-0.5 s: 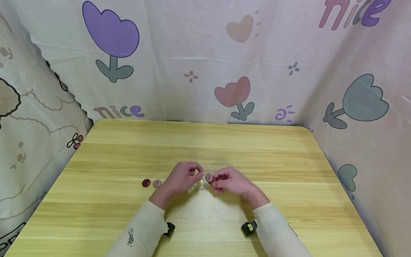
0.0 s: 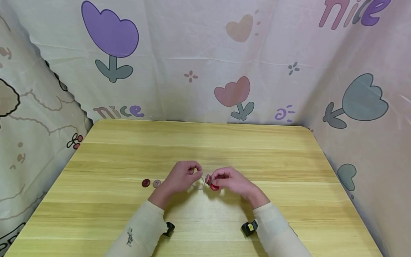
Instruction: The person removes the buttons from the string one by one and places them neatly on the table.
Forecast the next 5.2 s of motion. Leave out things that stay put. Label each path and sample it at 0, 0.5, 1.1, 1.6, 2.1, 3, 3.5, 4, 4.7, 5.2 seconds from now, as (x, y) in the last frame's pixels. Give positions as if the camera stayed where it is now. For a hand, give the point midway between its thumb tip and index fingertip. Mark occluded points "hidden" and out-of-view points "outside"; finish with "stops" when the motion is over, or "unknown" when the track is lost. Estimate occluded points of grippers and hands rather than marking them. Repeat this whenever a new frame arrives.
pale pink button: (207, 179) (211, 176) (208, 177) (209, 173) (211, 174) (210, 176) (207, 175) (203, 174) (197, 171) (193, 170)
left hand: (197, 175) (200, 177) (200, 176) (199, 175) (200, 174) (207, 179) (205, 178) (201, 177) (194, 175) (189, 173)
right hand: (208, 185) (212, 181) (208, 185) (208, 177) (211, 178) (211, 179) (212, 180) stops

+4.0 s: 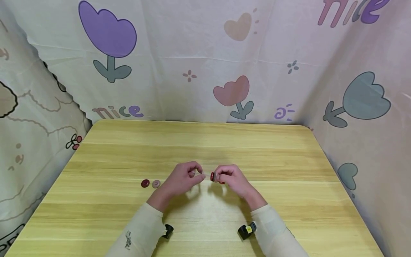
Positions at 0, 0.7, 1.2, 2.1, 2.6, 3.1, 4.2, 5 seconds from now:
pale pink button: (202, 174) (196, 172) (192, 170) (182, 171) (177, 171) (174, 171) (162, 173) (150, 175)
left hand: (200, 177) (193, 175) (188, 174) (178, 175) (173, 174) (170, 174) (158, 176) (146, 178)

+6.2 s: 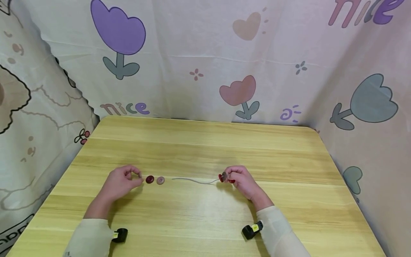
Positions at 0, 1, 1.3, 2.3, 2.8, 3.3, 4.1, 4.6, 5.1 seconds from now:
left hand: (136, 179) (135, 181) (135, 181) (140, 170) (155, 163) (172, 160) (198, 173) (205, 180) (212, 183)

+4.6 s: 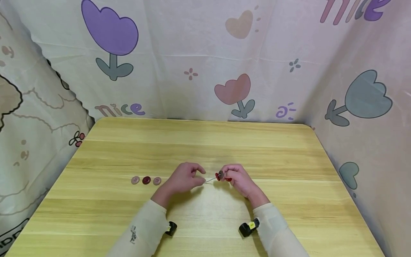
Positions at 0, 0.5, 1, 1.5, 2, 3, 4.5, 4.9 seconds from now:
bright red button: (218, 176) (218, 176) (218, 176) (211, 176) (210, 174) (206, 174) (186, 167) (182, 167)
left hand: (201, 179) (208, 182) (209, 184) (205, 180) (203, 178) (203, 178) (183, 171) (178, 170)

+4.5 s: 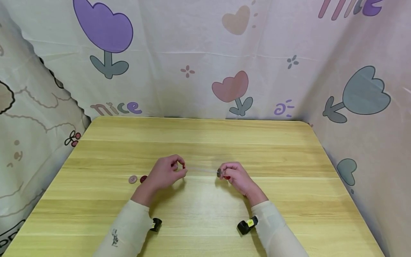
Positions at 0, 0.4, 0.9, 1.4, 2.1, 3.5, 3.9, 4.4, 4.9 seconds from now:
bright red button: (184, 166) (179, 166) (173, 165) (169, 165) (163, 165) (153, 170) (150, 178) (149, 184) (150, 188)
left hand: (181, 170) (175, 170) (170, 168) (165, 168) (160, 168) (150, 175) (147, 182) (145, 189) (146, 192)

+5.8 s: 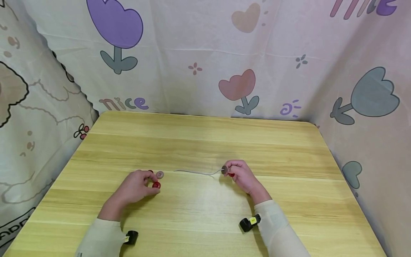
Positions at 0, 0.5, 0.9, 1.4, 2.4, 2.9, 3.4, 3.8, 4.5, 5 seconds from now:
left hand: (153, 190) (153, 190) (152, 187) (160, 179) (192, 174) (200, 174) (210, 176) (213, 177) (208, 174) (210, 173)

